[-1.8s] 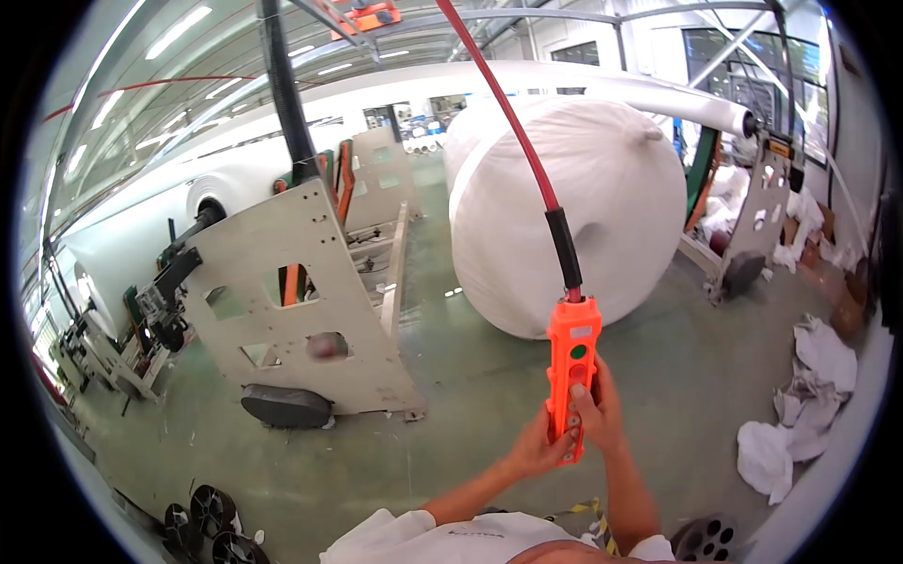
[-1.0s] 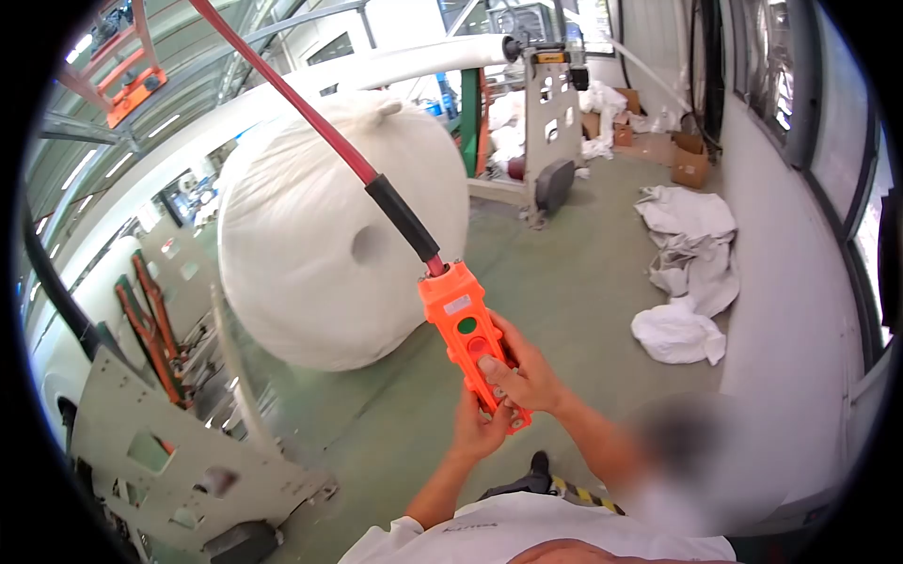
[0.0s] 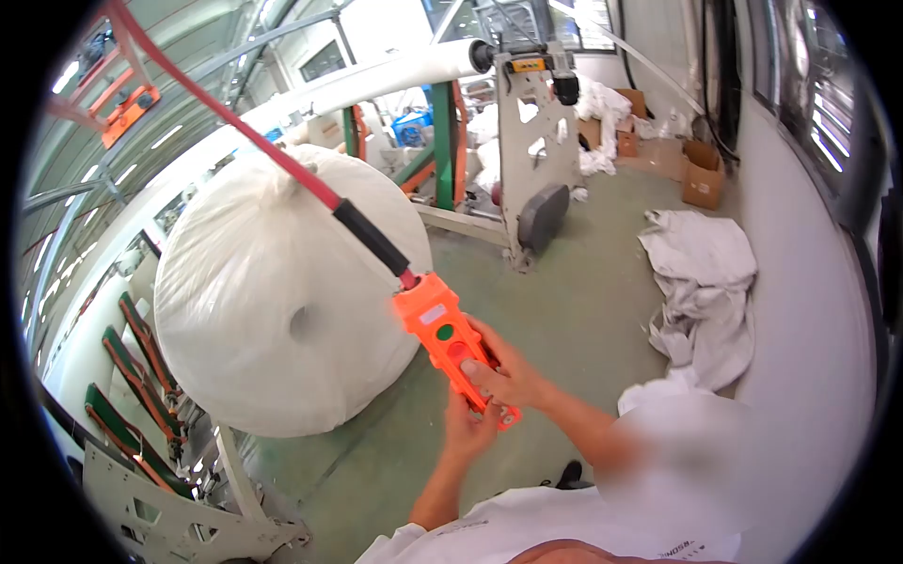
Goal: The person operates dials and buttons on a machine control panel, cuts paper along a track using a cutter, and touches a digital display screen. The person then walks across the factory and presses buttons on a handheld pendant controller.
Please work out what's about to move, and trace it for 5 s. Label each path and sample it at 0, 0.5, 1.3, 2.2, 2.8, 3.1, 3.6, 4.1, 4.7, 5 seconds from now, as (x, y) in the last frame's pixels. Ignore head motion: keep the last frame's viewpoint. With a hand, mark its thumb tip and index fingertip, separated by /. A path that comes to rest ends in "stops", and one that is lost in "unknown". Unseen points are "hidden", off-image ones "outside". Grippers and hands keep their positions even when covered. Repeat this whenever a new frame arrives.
orange pendant controller: (450, 345) (549, 208) (582, 119) (580, 89) (572, 88) (575, 87) (589, 85) (598, 87) stops
left hand: (493, 400)/(474, 367) (577, 254)/(562, 227) (600, 145)/(586, 132) (597, 106)/(588, 97) (586, 103)/(578, 96) (590, 99)/(581, 96) (603, 97)/(592, 95) (610, 100)/(599, 100) stops
right hand: (466, 367)/(463, 320) (569, 208)/(558, 184) (593, 114)/(582, 107) (592, 85)/(582, 81) (581, 83)/(572, 80) (584, 82)/(574, 80) (597, 80)/(588, 78) (605, 82)/(597, 80) stops

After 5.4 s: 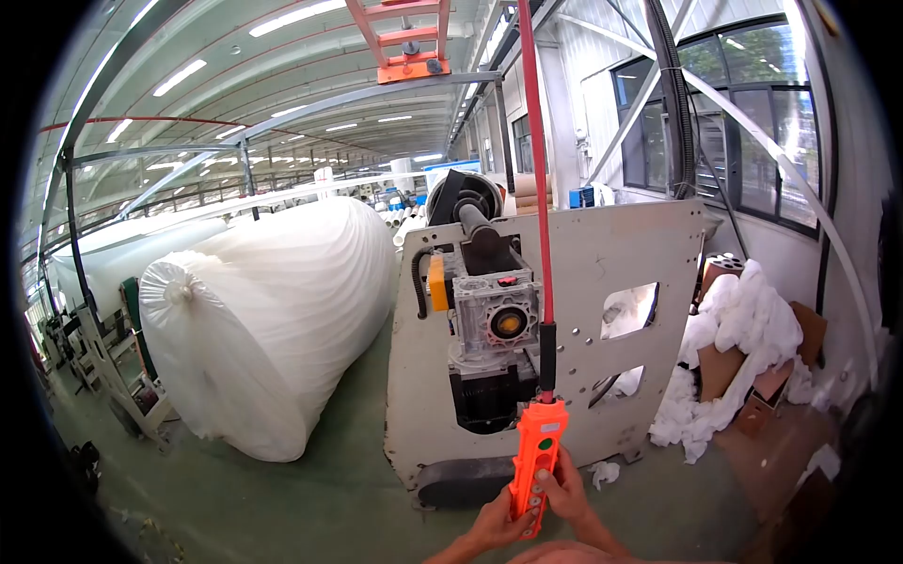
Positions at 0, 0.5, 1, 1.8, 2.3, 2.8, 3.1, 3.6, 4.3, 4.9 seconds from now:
orange pendant controller: (536, 461) (539, 458) (558, 442) (584, 427) (602, 438) stops
left hand: (537, 512)/(521, 488) (539, 508)/(526, 483) (547, 497)/(537, 469) (569, 485)/(566, 455) (577, 495)/(573, 463) (573, 499)/(570, 466) stops
right hand: (540, 472)/(546, 443) (542, 472)/(548, 437) (559, 456)/(565, 421) (588, 446)/(601, 408) (588, 469)/(619, 420) (582, 474)/(613, 425) stops

